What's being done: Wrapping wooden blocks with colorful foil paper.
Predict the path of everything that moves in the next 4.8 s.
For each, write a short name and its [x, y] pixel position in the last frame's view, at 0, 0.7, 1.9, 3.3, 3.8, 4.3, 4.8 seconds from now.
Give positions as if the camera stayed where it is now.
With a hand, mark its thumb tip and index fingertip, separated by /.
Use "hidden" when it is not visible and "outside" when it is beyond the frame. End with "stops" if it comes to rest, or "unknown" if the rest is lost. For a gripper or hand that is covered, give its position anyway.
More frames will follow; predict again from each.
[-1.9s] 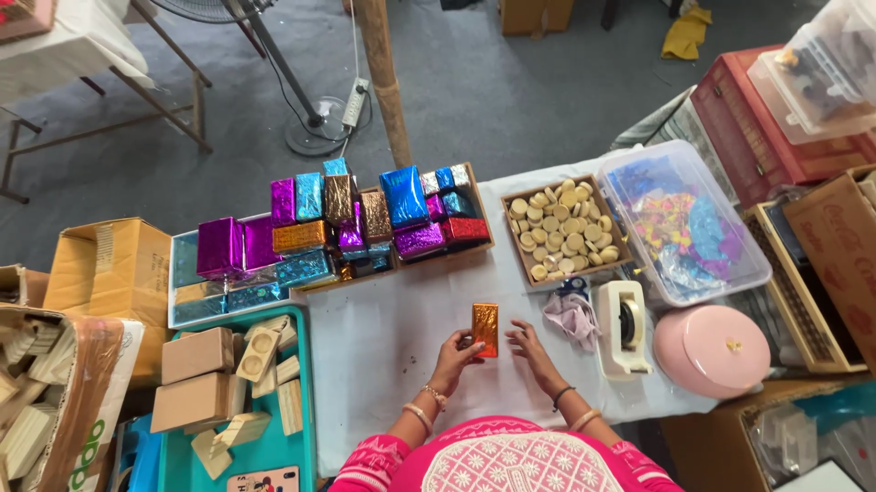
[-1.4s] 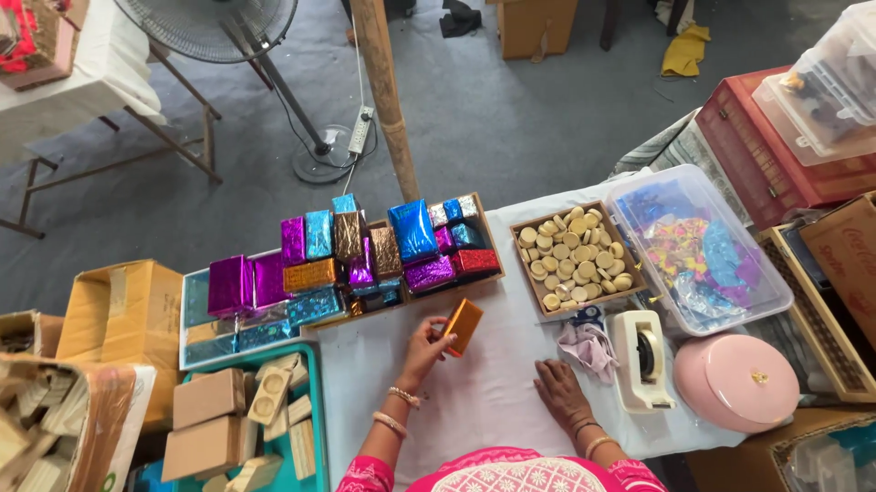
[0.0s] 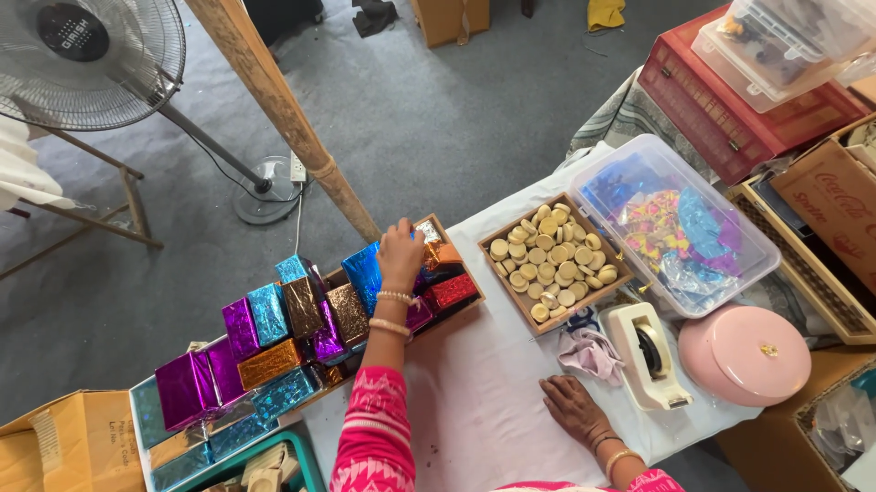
two-hole wooden box with swivel lid: outside outside outside [494, 422] [480, 392] [478, 410] [505, 446]
pale pink cloth: [591, 355] [591, 355] [591, 355] [548, 348] [478, 391] [492, 380] [510, 390]
left hand: [419, 230]/[410, 230] outside/[468, 454] outside [491, 442]/[464, 394] [495, 424]/[461, 389] [487, 414]/[462, 390] [503, 453]/[488, 417]
right hand: [547, 401]/[541, 381] [540, 402]/[533, 387] [546, 380]/[543, 363] [544, 357]/[544, 345] [487, 434]/[475, 417] [495, 421]/[492, 405] [507, 398]/[503, 383]

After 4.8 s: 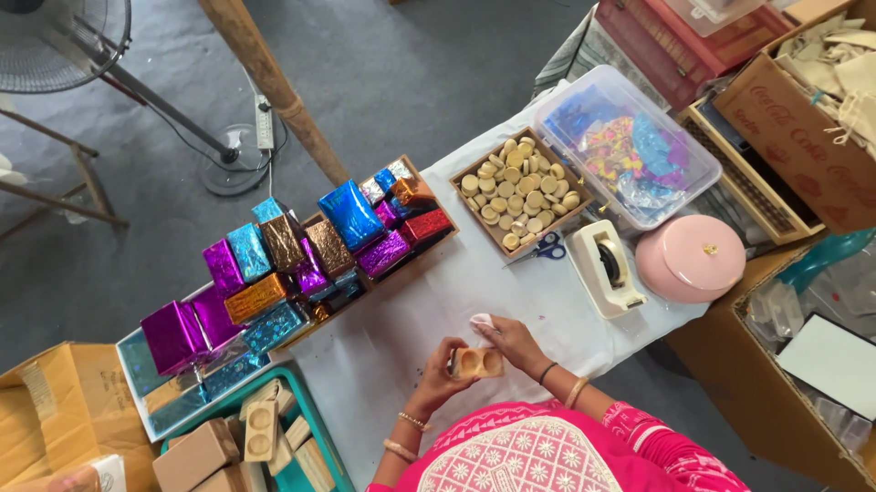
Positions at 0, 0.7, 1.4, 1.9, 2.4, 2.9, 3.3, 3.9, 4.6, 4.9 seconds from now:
two-hole wooden box with swivel lid: [476, 364] [454, 312] [485, 286] stops
pale pink cloth: [483, 323] [545, 314] stops
small round wooden cup: hidden hidden hidden hidden [491, 249] [448, 307] [449, 306] hidden hidden hidden
left hand: [479, 378]/[463, 348] [456, 329]/[437, 315] [485, 276]/[484, 265] [522, 235]/[526, 222] [500, 258]/[493, 253] [445, 314]/[443, 306] [443, 313]/[443, 304] [476, 258]/[481, 246] [515, 204]/[507, 187] [526, 227]/[524, 214]
right hand: [480, 329]/[476, 317] [562, 301]/[568, 293] [557, 315]/[552, 300] stops

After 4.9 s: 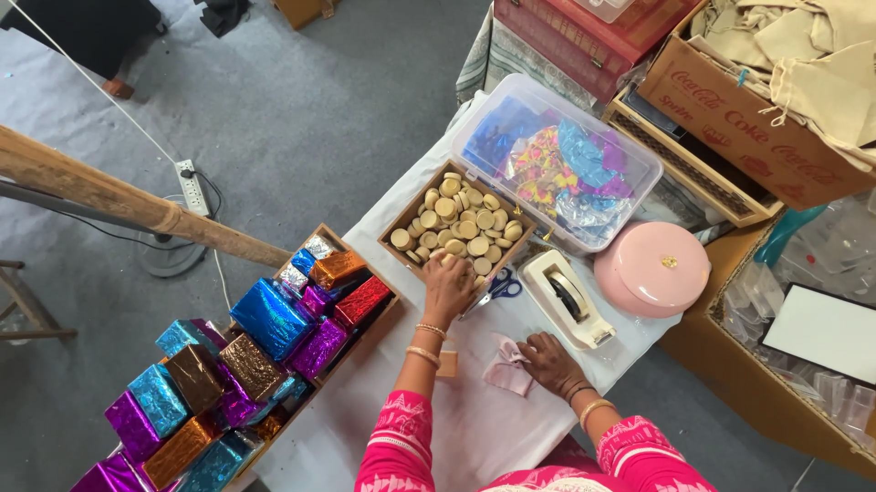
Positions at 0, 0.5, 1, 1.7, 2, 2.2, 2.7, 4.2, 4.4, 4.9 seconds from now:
small round wooden cup: hidden hidden hidden hidden hidden hidden hidden hidden [445, 279] [451, 440]
left hand: [474, 275]/[470, 262] [478, 209]/[478, 184] [455, 255]/[449, 249] [451, 224]/[445, 216] [460, 239]/[462, 232] [445, 232]/[445, 224] [494, 246]/[487, 231] [468, 274]/[469, 264] [445, 283]/[444, 288] [458, 440]/[454, 438]

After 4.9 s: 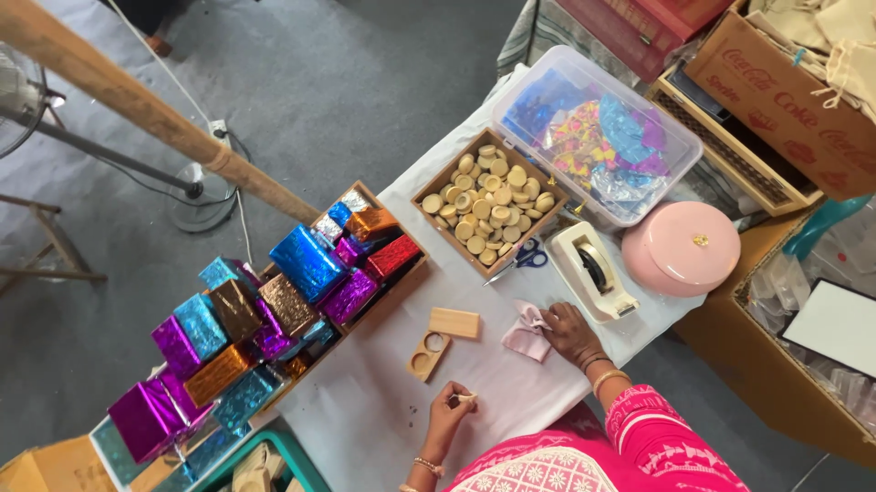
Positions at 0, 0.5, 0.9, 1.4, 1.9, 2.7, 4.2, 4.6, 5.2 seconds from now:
two-hole wooden box with swivel lid: [434, 348] [434, 348] [434, 348] [434, 348] [438, 349] [432, 348] [379, 372] stops
pale pink cloth: [527, 333] [528, 325] [487, 374] [516, 349] [506, 312] stops
small round wooden cup: [465, 399] [478, 384] [468, 380] [427, 359] [434, 356] hidden hidden hidden hidden
left hand: [472, 399]/[468, 397] [487, 390]/[469, 369] [489, 391]/[468, 372] [437, 372]/[422, 359] [437, 374]/[423, 359] [451, 364]/[417, 345] outside outside outside
right hand: [543, 329]/[540, 312] [539, 323]/[540, 310] [495, 395]/[482, 379] [522, 361]/[521, 340] [487, 335]/[479, 309] [500, 378]/[510, 381] unknown

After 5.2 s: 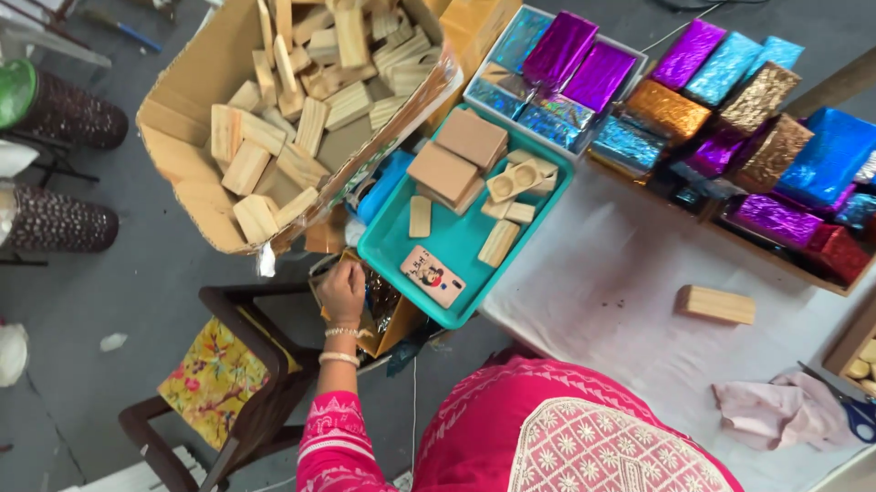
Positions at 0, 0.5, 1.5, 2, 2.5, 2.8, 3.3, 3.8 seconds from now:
silver and bronze foil sheet: hidden hidden hidden [387, 295] [416, 283] [430, 300] [442, 295] [549, 306]
left hand: [358, 265]/[357, 266] [391, 305]/[389, 303] [412, 309]/[409, 304] [427, 319]/[408, 313] [404, 308]/[414, 308] [421, 309]/[422, 298] [421, 304]/[419, 297] [415, 295]/[419, 291]
right hand: [743, 475]/[760, 486] [724, 425]/[741, 437] [516, 318]/[511, 312] [416, 327]/[402, 318] [433, 293]/[430, 283] [450, 282]/[453, 275] [466, 276]/[469, 269] [579, 298]/[583, 292]

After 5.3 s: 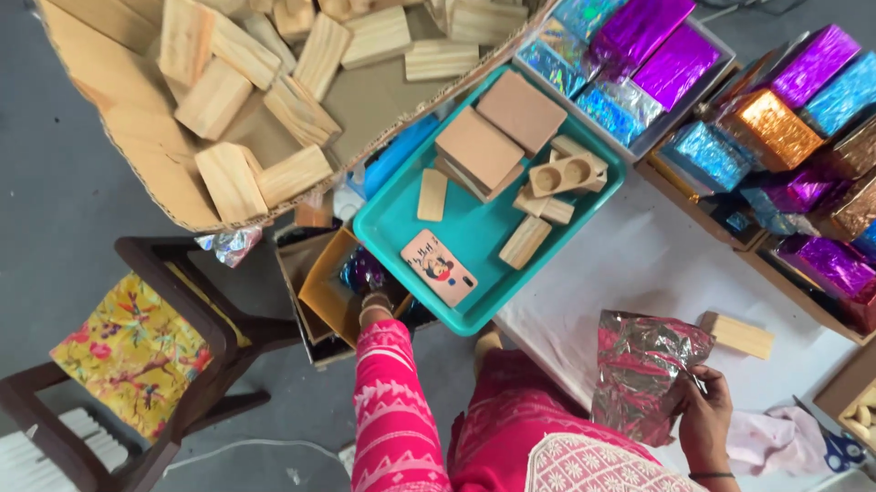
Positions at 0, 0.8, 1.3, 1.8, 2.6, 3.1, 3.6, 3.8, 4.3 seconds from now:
silver and bronze foil sheet: [646, 372] [643, 371] [693, 406] [683, 393] [671, 386] [668, 392] [676, 386] [698, 379] [714, 378]
left hand: [405, 280]/[406, 282] [567, 314]/[569, 299] [706, 349]/[708, 344] [692, 335]/[693, 333] [702, 359]/[697, 366] [678, 328]/[679, 333] [648, 318]/[646, 308] [644, 319]/[651, 323] [654, 342]/[663, 329]
right hand: [685, 378]/[692, 372] [686, 374]/[699, 362] [737, 444]/[755, 431] [715, 427]/[747, 412] [691, 390]/[698, 384] [719, 414]/[720, 408] [751, 400]/[763, 401] [781, 395]/[796, 395] [712, 389]/[751, 379]

